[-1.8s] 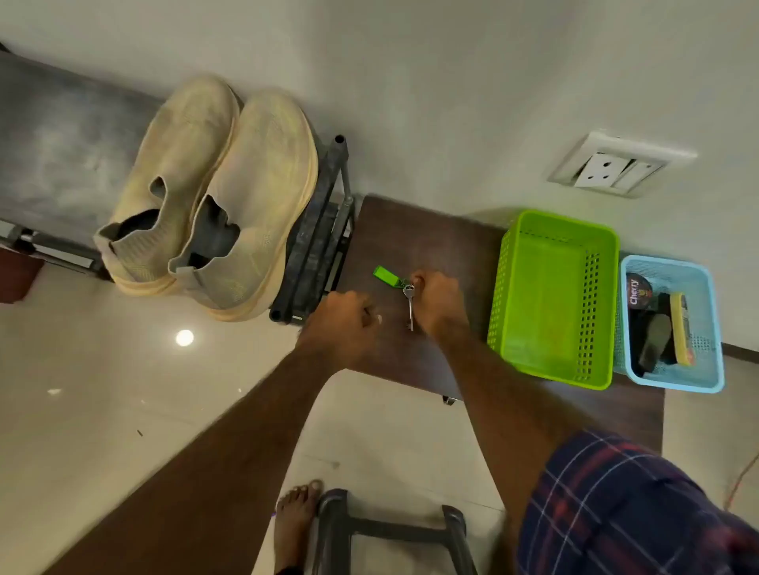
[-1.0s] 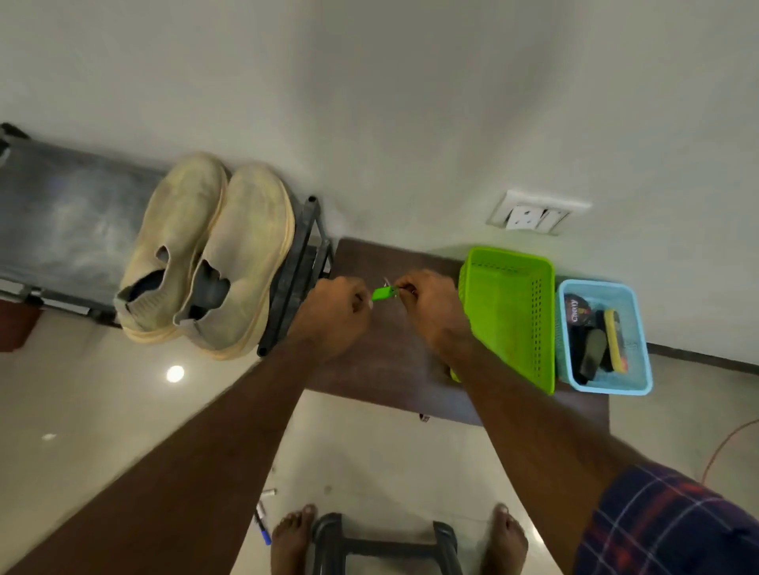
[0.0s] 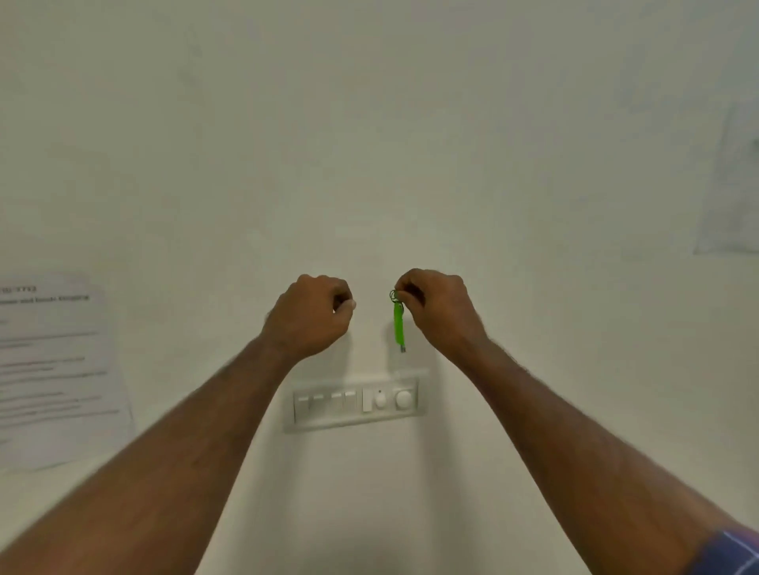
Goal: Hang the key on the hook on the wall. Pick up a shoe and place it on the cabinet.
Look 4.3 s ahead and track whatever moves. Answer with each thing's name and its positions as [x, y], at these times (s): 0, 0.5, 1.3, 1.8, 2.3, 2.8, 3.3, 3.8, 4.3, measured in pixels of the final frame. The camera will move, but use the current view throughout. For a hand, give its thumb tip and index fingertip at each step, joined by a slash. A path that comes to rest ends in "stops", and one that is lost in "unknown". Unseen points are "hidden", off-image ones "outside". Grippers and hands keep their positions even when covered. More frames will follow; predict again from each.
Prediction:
key with green tag: [398, 320] [438, 315] [429, 332] [425, 339] hidden hidden hidden hidden hidden
left hand: [348, 301]/[351, 309] [399, 313]/[396, 317] [392, 345]/[391, 349] [302, 514]/[302, 524] outside outside outside outside outside
right hand: [401, 293]/[397, 294] [450, 290]/[439, 296] [444, 318]/[442, 312] [358, 510]/[353, 509] outside outside outside outside outside

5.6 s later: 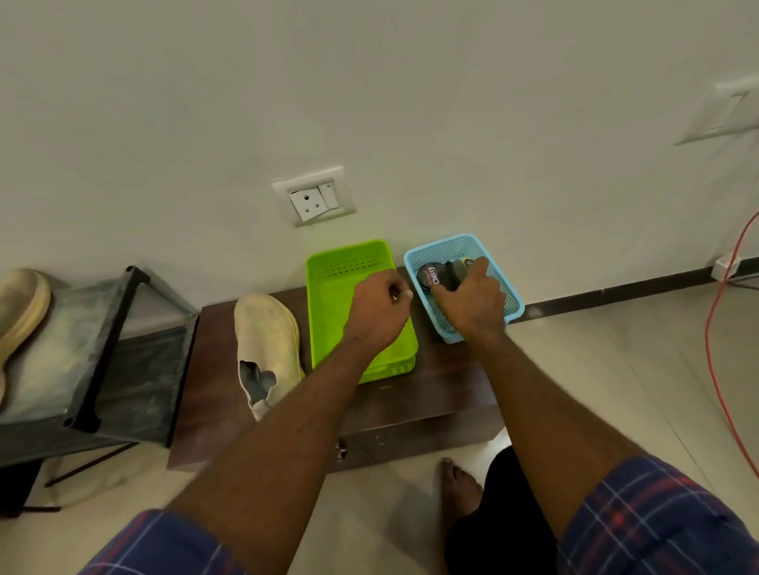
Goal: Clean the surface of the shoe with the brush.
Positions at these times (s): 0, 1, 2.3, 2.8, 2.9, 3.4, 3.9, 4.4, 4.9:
beige slip-on shoe: [268, 352] [242, 355] [229, 344] [229, 341] [232, 349] [222, 338] [240, 344] [217, 352] [234, 364]
black shoe brush: [454, 276] [278, 373] [252, 370] [249, 366] [261, 350] [244, 351] [256, 386] [235, 392] [264, 344]
left hand: [404, 295]/[404, 297] [230, 388]/[227, 405] [222, 386]/[227, 410] [229, 385]/[233, 411] [230, 387]/[234, 411] [232, 383]/[231, 413] [230, 393]/[235, 393] [211, 396]/[218, 412] [210, 405]/[207, 421]
right hand: [435, 282]/[472, 270] [256, 386]/[284, 358] [237, 387]/[254, 354] [234, 379]/[255, 343] [247, 364]/[265, 330] [234, 367]/[256, 328] [243, 403]/[256, 369] [220, 414]/[233, 376] [250, 358]/[268, 331]

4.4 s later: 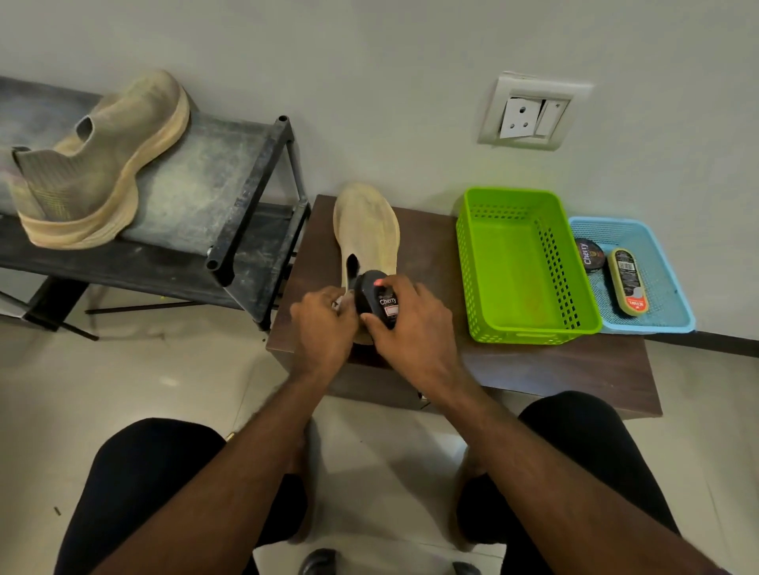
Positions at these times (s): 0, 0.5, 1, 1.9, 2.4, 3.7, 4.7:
beige slip-on shoe: [366, 249] [378, 269] [385, 278] [369, 300] [365, 299] [367, 299] [373, 297]
black shoe brush: [378, 299] [410, 259] [390, 296] [411, 282] [396, 284] [398, 293] [424, 263]
left hand: [347, 293]/[348, 312] [339, 301]/[335, 317] [381, 272]/[364, 272] [341, 274]/[334, 286] [343, 276]/[336, 293] stops
right hand: [363, 316]/[382, 281] [396, 268]/[418, 247] [380, 309]/[392, 280] [403, 305]/[410, 271] [389, 305]/[397, 271] [393, 311]/[398, 278] [432, 256]/[430, 247]

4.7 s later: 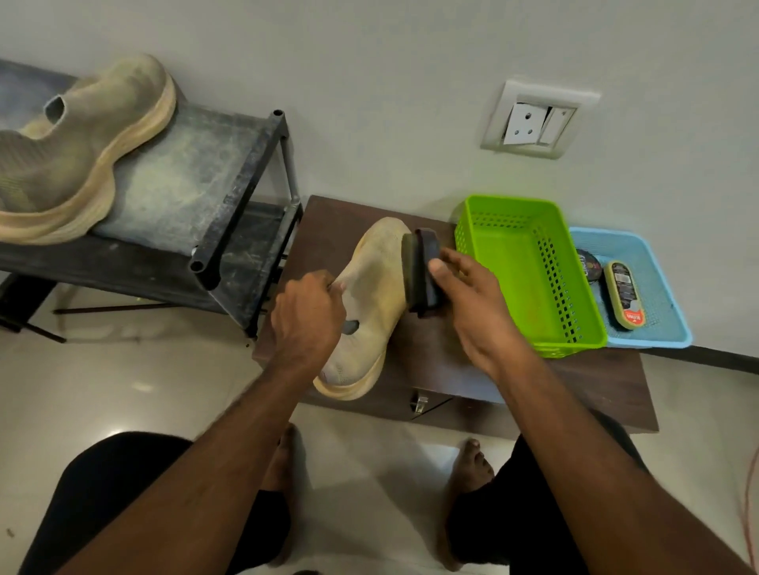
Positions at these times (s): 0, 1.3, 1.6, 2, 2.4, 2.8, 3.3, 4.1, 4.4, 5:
beige slip-on shoe: [369, 306] [361, 337] [359, 332] [358, 329] [353, 322] [363, 313] [361, 311] [361, 304] [357, 306] [361, 300]
black shoe brush: [423, 272] [391, 345] [395, 313] [399, 292] [379, 264] [400, 222] [398, 215] [411, 234] [376, 291] [395, 265]
left hand: [338, 281]/[332, 297] [357, 314]/[349, 317] [342, 308]/[344, 306] [336, 317]/[340, 307] [336, 315]/[334, 300] [340, 302]/[337, 290] [332, 292]/[334, 286] [335, 296]/[332, 279] [333, 289]/[337, 277] [333, 286]/[335, 273]
right hand: [433, 265]/[430, 254] [384, 359]/[395, 323] [391, 335]/[402, 294] [387, 313]/[407, 275] [371, 281]/[394, 248] [388, 238]/[415, 213] [389, 235]/[408, 206] [403, 255]/[418, 227] [368, 304]/[379, 274] [391, 288]/[398, 253]

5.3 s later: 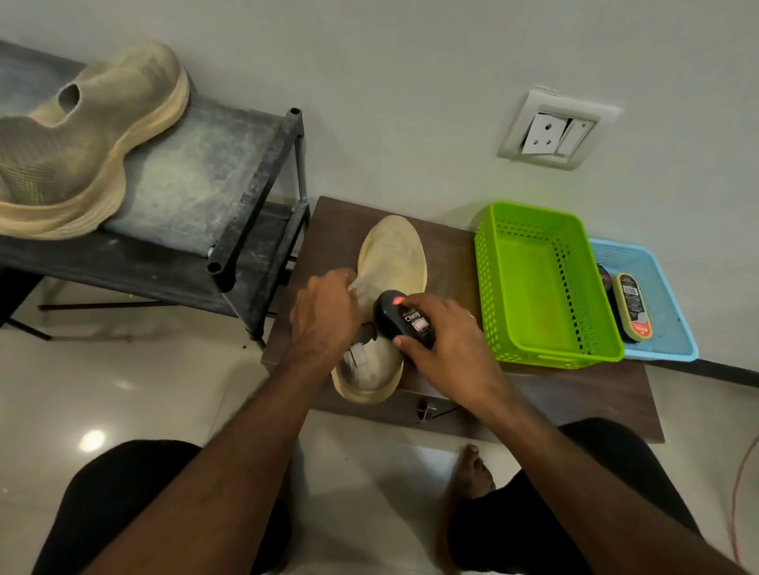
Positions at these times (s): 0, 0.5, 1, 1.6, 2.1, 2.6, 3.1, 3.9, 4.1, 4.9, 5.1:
beige slip-on shoe: [376, 302] [379, 307] [410, 297] [393, 292] [382, 288] [410, 274] [379, 285] [366, 290] [364, 301] [392, 321] [389, 308]
black shoe brush: [404, 318] [415, 315] [435, 333] [442, 315] [411, 290] [399, 316] [417, 283] [429, 260] [387, 288] [375, 268] [382, 253]
left hand: [349, 287]/[354, 284] [330, 278]/[336, 314] [401, 345]/[358, 332] [391, 343]/[352, 291] [381, 336]/[353, 300] [381, 334]/[351, 307] [380, 336]/[348, 316] [358, 340]/[327, 321] [356, 340]/[332, 320] [457, 414]/[386, 329] [417, 383]/[372, 315]
right hand: [397, 341]/[402, 302] [404, 332]/[419, 296] [415, 340]/[431, 312] [432, 340]/[455, 291] [405, 314]/[422, 268] [398, 336]/[405, 288] [413, 312]/[426, 268] [419, 276]/[443, 240] [388, 312]/[393, 265] [375, 289]/[378, 254] [381, 274]/[384, 237]

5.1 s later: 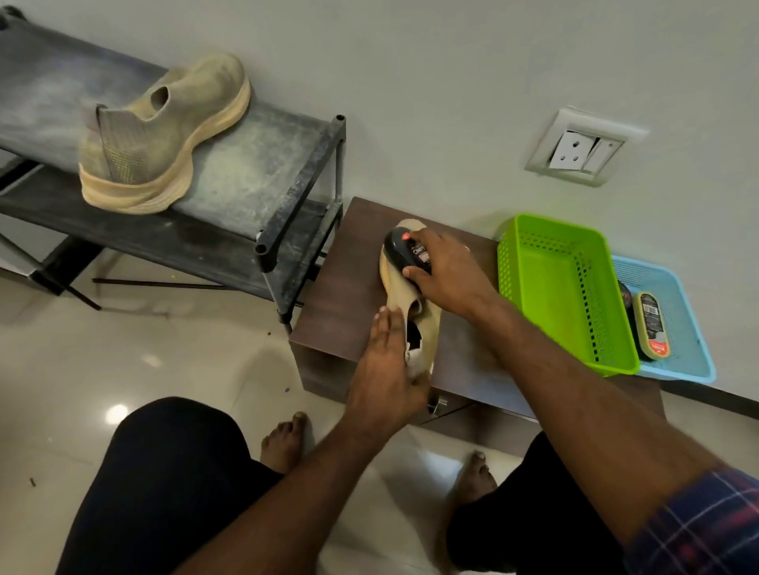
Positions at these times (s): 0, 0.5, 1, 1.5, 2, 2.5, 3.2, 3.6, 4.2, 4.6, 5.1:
beige slip-on shoe: [410, 302] [416, 294] [419, 294] [422, 293] [422, 290] [443, 294] [416, 268] [423, 265] [434, 264] [425, 265] [410, 276]
black shoe brush: [408, 251] [429, 224] [422, 210] [434, 210] [452, 315] [440, 347] [459, 286] [435, 328] [427, 341] [443, 321] [452, 289]
left hand: [430, 373]/[394, 307] [420, 364]/[401, 304] [422, 361]/[404, 303] [422, 359]/[404, 306] [426, 357]/[405, 309] [404, 319]/[402, 311] [411, 296]/[429, 300] [399, 300]/[415, 307] [402, 299]/[418, 304] [392, 301]/[409, 306] [378, 299]/[386, 299]
right hand: [405, 271]/[411, 237] [430, 249]/[435, 217] [429, 230]/[429, 199] [433, 229]/[445, 200] [450, 313]/[456, 291] [437, 349]/[445, 330] [451, 300]/[469, 267] [425, 354]/[441, 307] [417, 367]/[431, 317] [428, 348]/[450, 303] [436, 304]/[461, 279]

